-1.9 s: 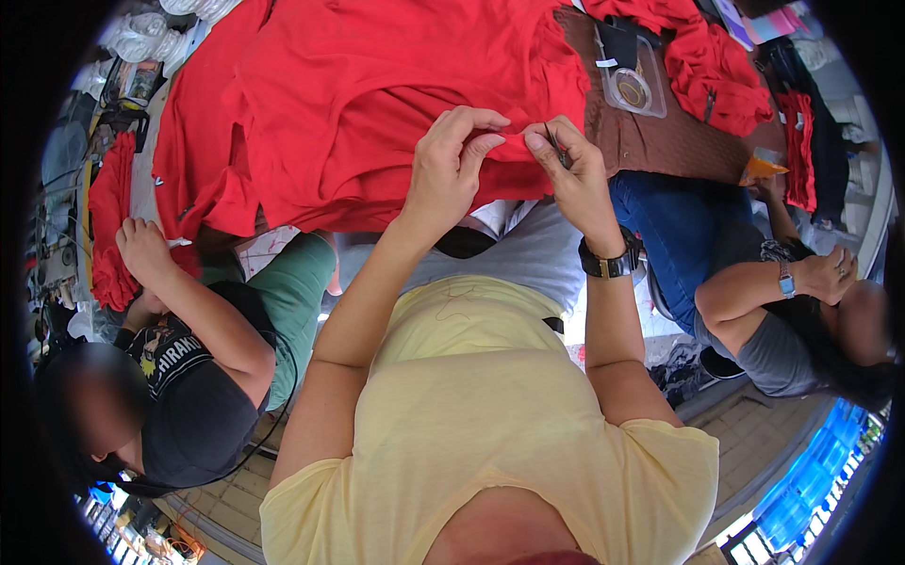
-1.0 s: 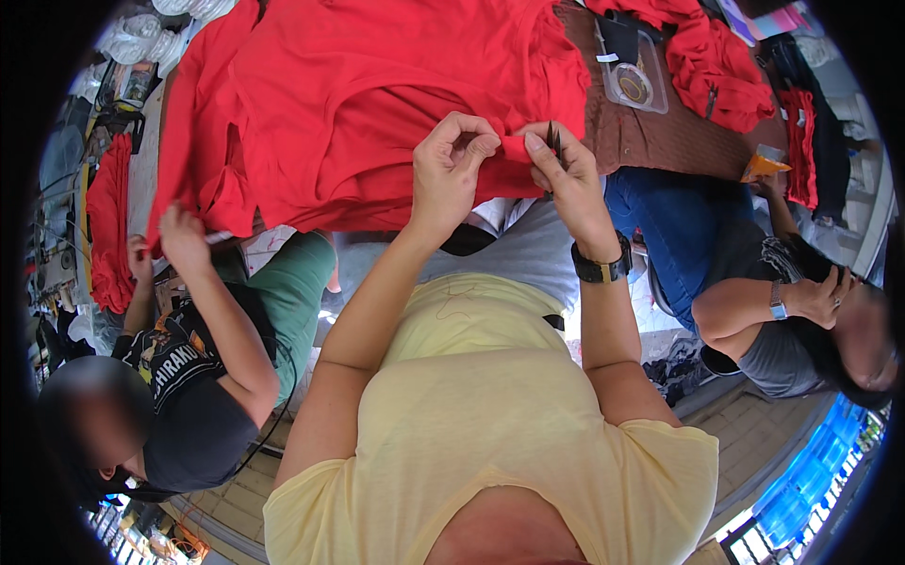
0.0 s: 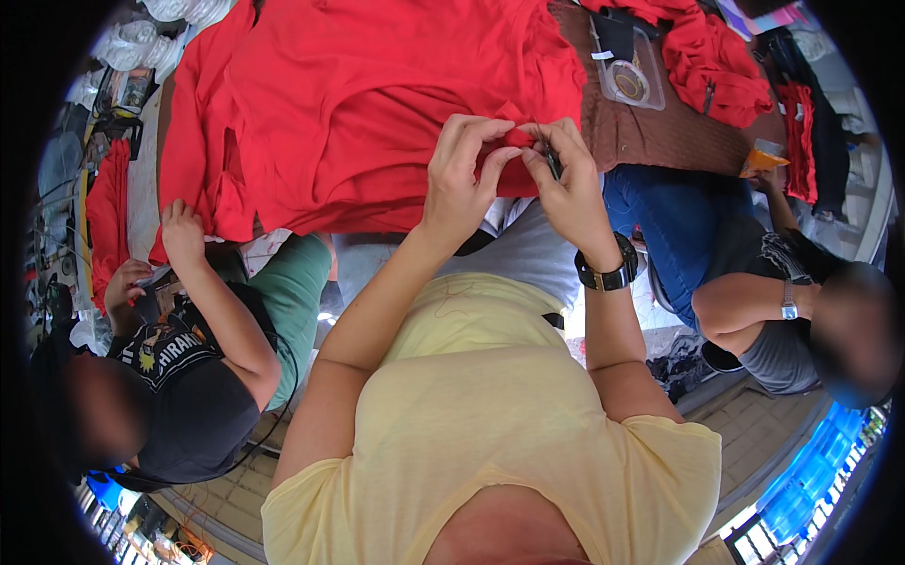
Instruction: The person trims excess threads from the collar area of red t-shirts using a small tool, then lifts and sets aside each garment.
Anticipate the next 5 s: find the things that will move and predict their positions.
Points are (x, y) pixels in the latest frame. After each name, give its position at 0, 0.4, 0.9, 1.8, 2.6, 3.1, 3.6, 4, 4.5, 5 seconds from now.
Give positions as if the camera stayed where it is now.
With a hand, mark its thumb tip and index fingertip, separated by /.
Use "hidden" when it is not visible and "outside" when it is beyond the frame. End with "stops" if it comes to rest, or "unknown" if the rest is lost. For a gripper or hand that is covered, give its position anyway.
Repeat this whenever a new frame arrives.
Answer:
black thread snips: (552, 161) (551, 157) (570, 162) (569, 152) (527, 180) (541, 175) (499, 195) (513, 187) (555, 151) (534, 168)
left hand: (509, 147)/(505, 125) (502, 139)/(504, 131) (520, 148)/(521, 133) (499, 130)/(498, 113) (510, 149)/(508, 151) (480, 152)/(480, 154) (475, 147)/(478, 151) (495, 165)/(493, 164) (485, 163)/(465, 150) (482, 172)/(480, 139)
right hand: (530, 153)/(528, 131) (529, 154)/(526, 135) (546, 154)/(541, 138) (545, 147)/(538, 136) (534, 152)/(516, 189) (511, 158)/(514, 157) (507, 172)/(494, 211) (516, 154)/(507, 191) (522, 147)/(551, 128) (500, 161)/(505, 149)

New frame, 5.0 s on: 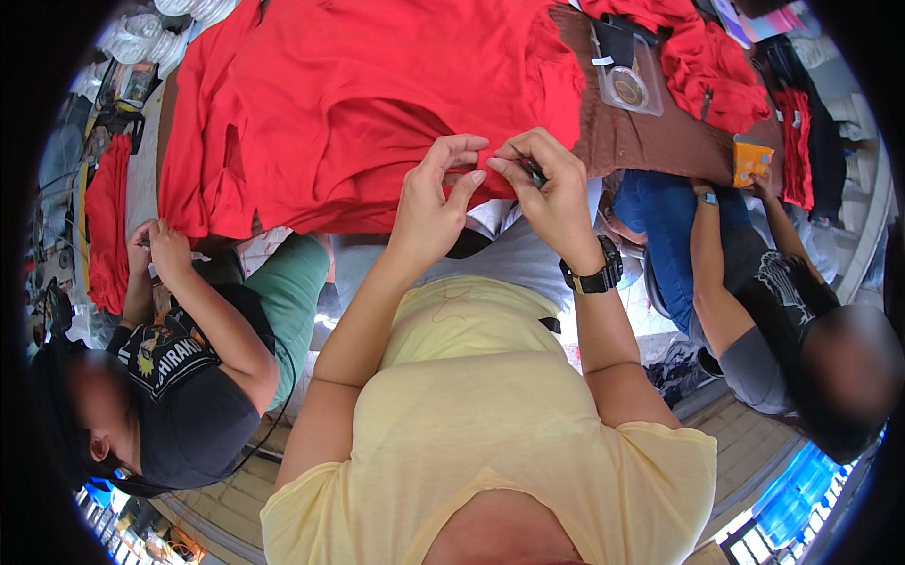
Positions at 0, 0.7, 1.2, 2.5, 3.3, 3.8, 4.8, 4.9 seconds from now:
black thread snips: (534, 174) (550, 211) (547, 155) (532, 155) (508, 166) (524, 172) stops
left hand: (483, 177)/(481, 144) (482, 165)/(485, 113) (479, 139)/(467, 130) (481, 138)/(478, 130) (487, 138)/(490, 135) (496, 145)/(492, 144) (493, 157)/(496, 151) (494, 159)/(497, 153)
right hand: (501, 166)/(506, 155) (510, 212)/(518, 192) (516, 140)/(517, 132) (505, 141)/(517, 143) (521, 150)/(498, 179) (526, 145)/(504, 178) (514, 142)/(510, 180) (513, 142)/(511, 178)

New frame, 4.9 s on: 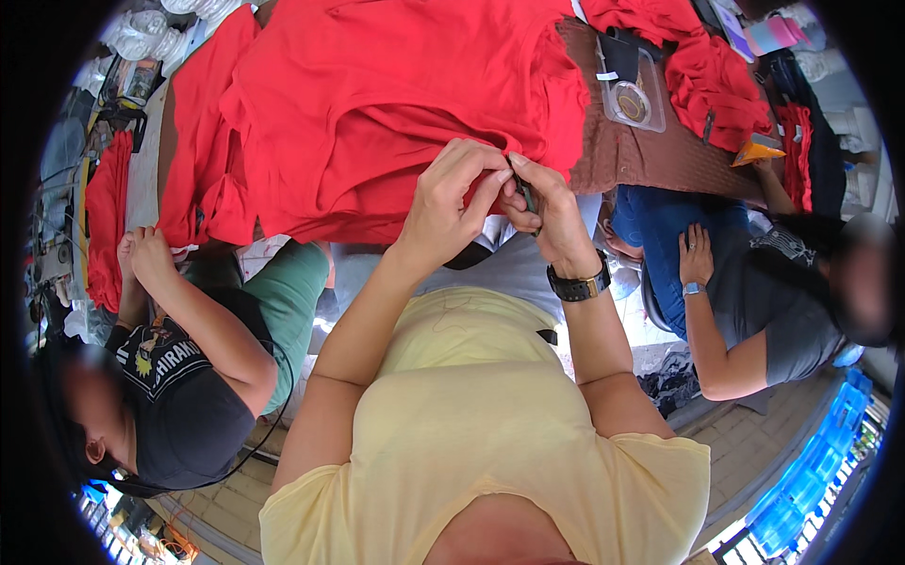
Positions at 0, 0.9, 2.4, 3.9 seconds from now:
black thread snips: (523, 188) (528, 195) (533, 133) (536, 148)
left hand: (499, 173)/(502, 168) (490, 188)/(486, 186) (461, 141)/(469, 147) (438, 278)/(435, 265)
right hand: (518, 157)/(515, 192) (522, 176)/(515, 194) (507, 123)/(508, 119) (516, 174)/(500, 140)

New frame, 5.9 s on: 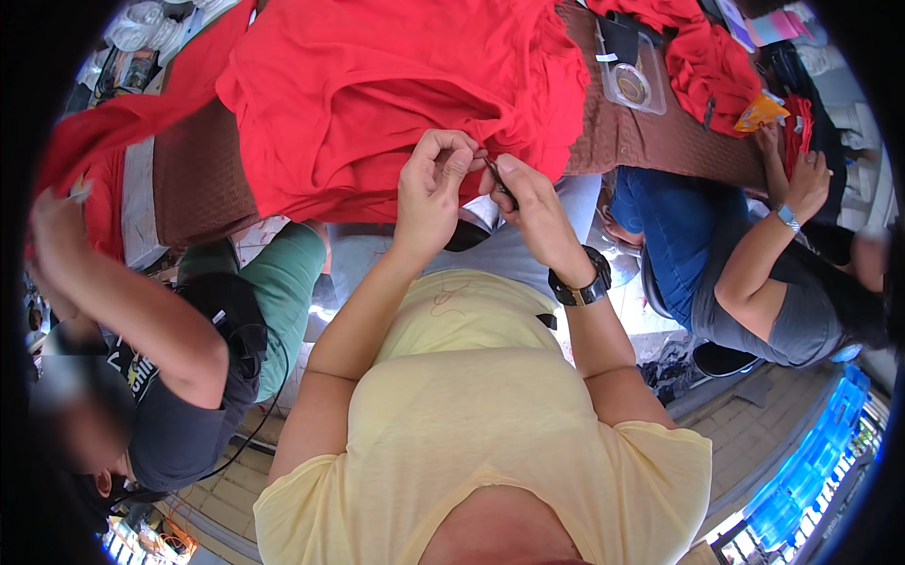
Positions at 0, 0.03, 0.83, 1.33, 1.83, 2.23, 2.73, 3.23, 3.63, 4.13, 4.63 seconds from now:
black thread snips: (501, 184) (500, 182) (511, 184) (511, 181) (558, 149) (560, 157) (521, 192) (517, 194) (547, 179) (507, 210) (494, 204)
left hand: (468, 148)/(472, 153) (469, 149)/(472, 153) (487, 170)/(488, 172) (491, 171)/(488, 173) (469, 282)/(470, 272) (504, 171)/(482, 168) (500, 177)/(497, 174) (496, 204)/(489, 199) (480, 188)/(452, 163) (465, 180)/(461, 176) (467, 186)/(468, 187)
right hand: (508, 158)/(498, 194) (505, 158)/(494, 197) (511, 158)/(512, 202) (512, 150)/(507, 194) (521, 140)/(516, 158) (517, 146)/(516, 155) (524, 172)/(515, 206) (514, 167)/(507, 208) (534, 164)/(528, 189) (512, 188)/(490, 213) (496, 180)/(484, 214)

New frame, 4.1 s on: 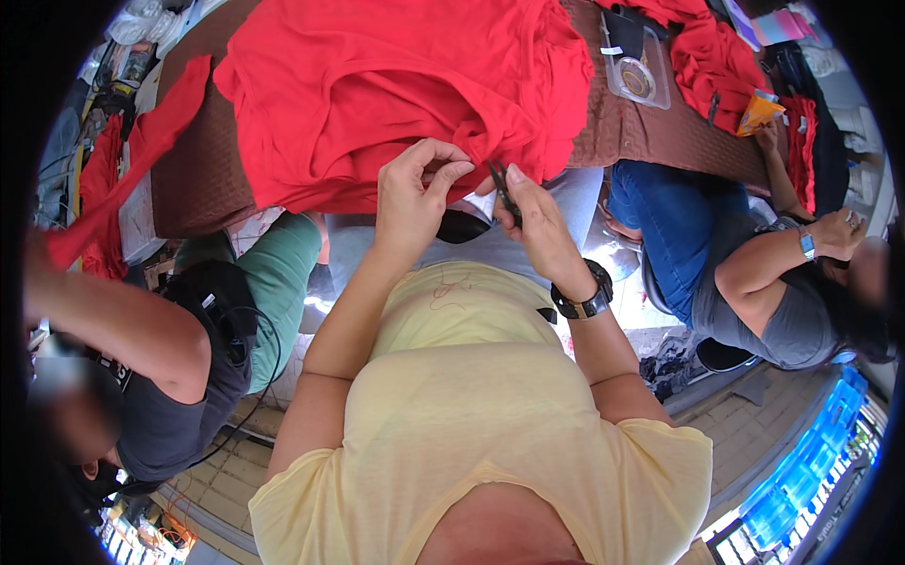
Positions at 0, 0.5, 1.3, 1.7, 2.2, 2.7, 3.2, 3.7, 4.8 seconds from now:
red t-shirt: (410, 73) (406, 74) (412, 63) (415, 63) (414, 62) (414, 64) (417, 63) (415, 64) (418, 56)
black thread snips: (505, 195) (491, 189) (572, 138) (561, 152) (553, 109) (540, 135) (520, 142) (498, 145) (581, 129)
left hand: (462, 165)/(458, 161) (464, 170)/(465, 172) (486, 136)/(482, 96) (495, 137)/(491, 92) (491, 129)/(494, 104) (479, 126)/(487, 119) (473, 134)/(480, 129) (469, 130)/(474, 133) (458, 114)/(452, 61)
right hand: (510, 173)/(487, 199) (493, 164)/(481, 200) (538, 130)/(540, 113) (523, 137)/(528, 124) (535, 114)/(541, 106) (524, 140)/(532, 125) (516, 147)/(521, 138) (507, 151)/(511, 141) (541, 136)/(539, 101)

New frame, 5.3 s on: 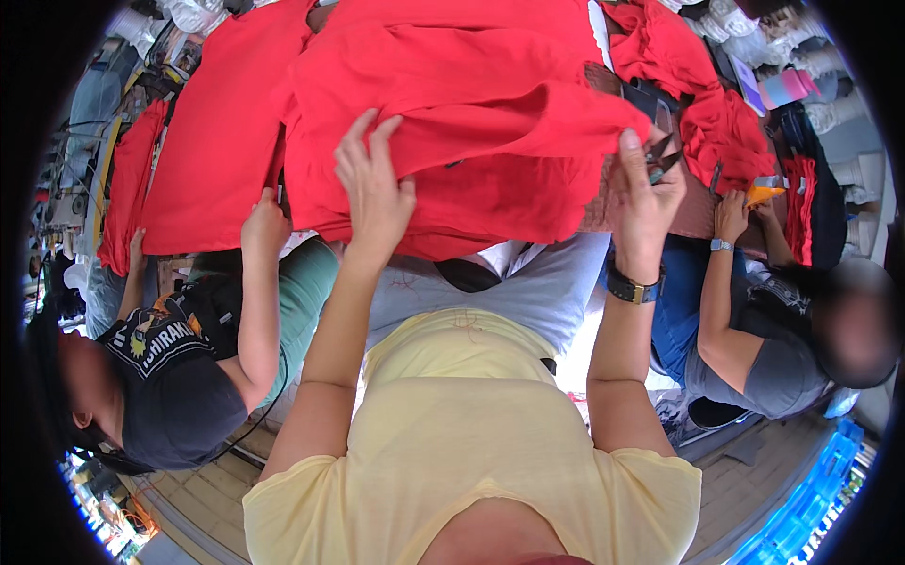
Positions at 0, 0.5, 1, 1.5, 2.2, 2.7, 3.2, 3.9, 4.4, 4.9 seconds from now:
red t-shirt: (445, 116) (441, 112) (446, 120) (435, 128) (433, 130) (435, 129) (447, 119) (449, 120) (449, 122) (443, 130)
black thread snips: (660, 160) (618, 102) (439, 126) (501, 134) (500, 148) (513, 158) (513, 151) (492, 202) (487, 212) (502, 191)
left hand: (403, 174)/(402, 122) (342, 148)/(339, 151) (348, 150)/(347, 149) (391, 241)/(389, 226) (405, 197)/(400, 172) (368, 179)/(369, 160) (477, 170)/(480, 161) (466, 173)/(469, 176) (467, 182)/(469, 184) (392, 196)/(377, 198)
right hand: (625, 135)/(630, 123) (588, 91)/(596, 71) (411, 134)/(418, 125) (475, 135)/(476, 135) (471, 153)/(468, 136) (486, 151)/(497, 173) (495, 150)/(506, 173) (499, 180)/(483, 215) (489, 184)/(479, 218) (492, 195)/(496, 173)

